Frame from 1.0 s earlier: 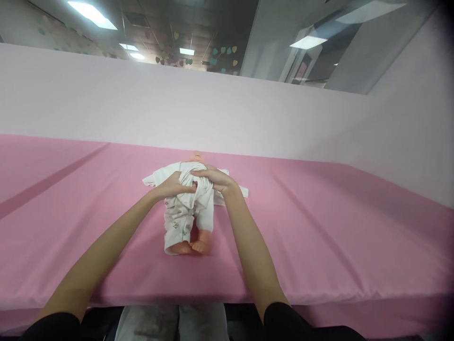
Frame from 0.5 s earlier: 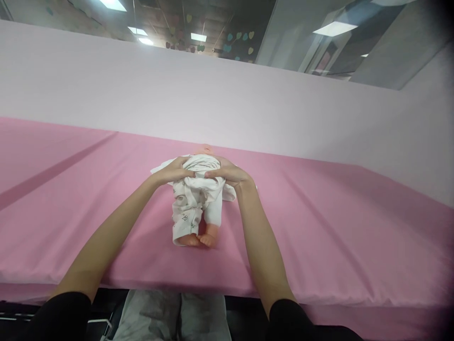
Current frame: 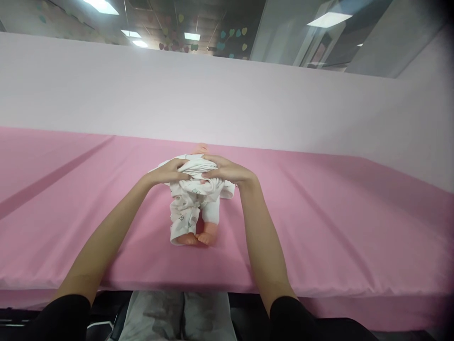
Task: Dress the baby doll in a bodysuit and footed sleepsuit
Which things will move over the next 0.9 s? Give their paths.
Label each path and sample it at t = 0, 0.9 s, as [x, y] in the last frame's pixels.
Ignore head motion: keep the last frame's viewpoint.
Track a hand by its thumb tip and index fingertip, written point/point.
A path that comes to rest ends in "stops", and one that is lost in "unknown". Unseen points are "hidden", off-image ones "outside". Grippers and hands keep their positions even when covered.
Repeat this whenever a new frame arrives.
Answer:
white patterned baby pants: [190, 193] [189, 209]
left hand: [190, 178]/[195, 173] [214, 187]/[222, 169]

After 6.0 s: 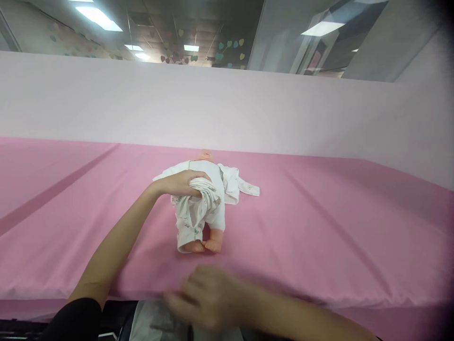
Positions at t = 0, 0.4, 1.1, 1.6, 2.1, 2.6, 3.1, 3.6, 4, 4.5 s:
white patterned baby pants: [196, 210] [195, 210] [196, 211] [195, 201] [195, 201] [195, 203] [197, 203] [199, 205] [199, 207] [202, 208]
left hand: [201, 196]/[211, 189] [199, 197]/[209, 190] [199, 198]/[212, 195] [194, 178]/[203, 168] [198, 177]/[207, 165] [194, 180]/[199, 181] [190, 184]/[198, 184] [195, 188]/[208, 179] [196, 195]/[206, 182] [200, 198]/[210, 182]

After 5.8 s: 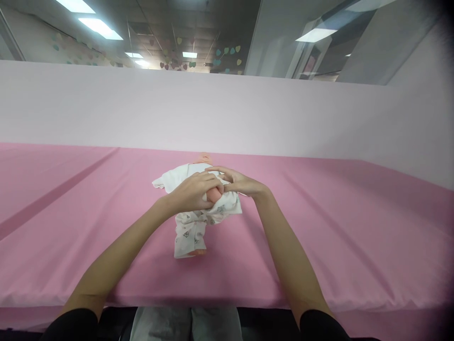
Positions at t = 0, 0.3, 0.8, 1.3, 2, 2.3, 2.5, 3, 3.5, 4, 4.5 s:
white patterned baby pants: [200, 215] [201, 220] [209, 216] [209, 209] [207, 218] stops
left hand: [213, 197]/[220, 197] [209, 208]/[218, 206] [216, 217]/[220, 218] [218, 235]/[226, 245] [217, 191]/[221, 191] [201, 185]/[194, 191] [204, 179]/[200, 185] [208, 189]/[203, 191] [205, 175]/[210, 175] [203, 181]/[190, 186] [196, 185]/[196, 186]
right hand: [220, 191]/[205, 171] [217, 195]/[207, 179] [219, 178]/[213, 174] [216, 181]/[227, 186] [222, 191]/[225, 183] [223, 182]/[223, 173] [219, 191]/[214, 179] [215, 184]/[220, 185] [209, 178]/[210, 179] [218, 180]/[219, 177] [220, 188]/[231, 188]

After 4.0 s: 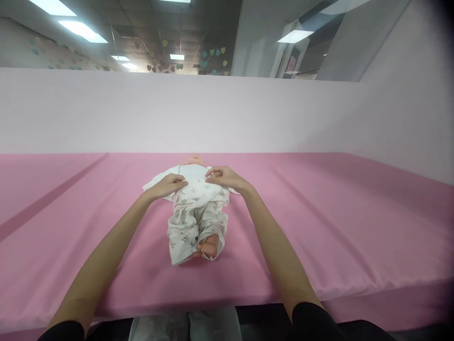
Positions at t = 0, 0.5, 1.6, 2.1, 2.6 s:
left hand: [191, 184]/[179, 189] [186, 187]/[186, 188] [180, 180]/[180, 186] [177, 196]/[179, 190] [180, 199]/[176, 196]
right hand: [206, 182]/[207, 179] [210, 189]/[220, 188] [213, 184]/[217, 186] [217, 195]/[217, 191] [213, 195]/[214, 192]

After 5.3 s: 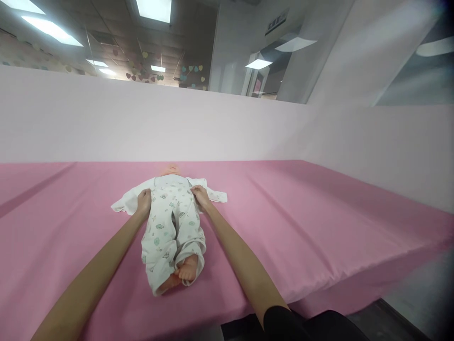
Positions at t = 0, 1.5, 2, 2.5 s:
right hand: [191, 190]/[193, 191] [192, 202]/[191, 202] [194, 205]/[193, 204] [195, 201]/[196, 202]

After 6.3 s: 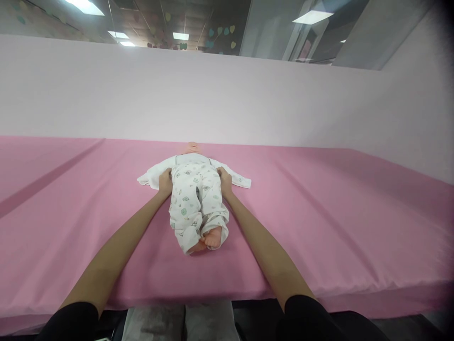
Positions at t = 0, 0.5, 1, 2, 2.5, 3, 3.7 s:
left hand: [176, 176]/[176, 175] [169, 168]/[170, 167] [156, 166]/[155, 161] [176, 154]/[179, 148] [193, 135]/[198, 133] [193, 153]/[195, 153] [197, 154]/[204, 153]
right hand: [215, 175]/[214, 174] [219, 172]/[217, 170] [225, 173]/[229, 166] [198, 158]/[195, 158] [213, 153]/[206, 147] [208, 157]/[204, 157] [205, 149]/[203, 147]

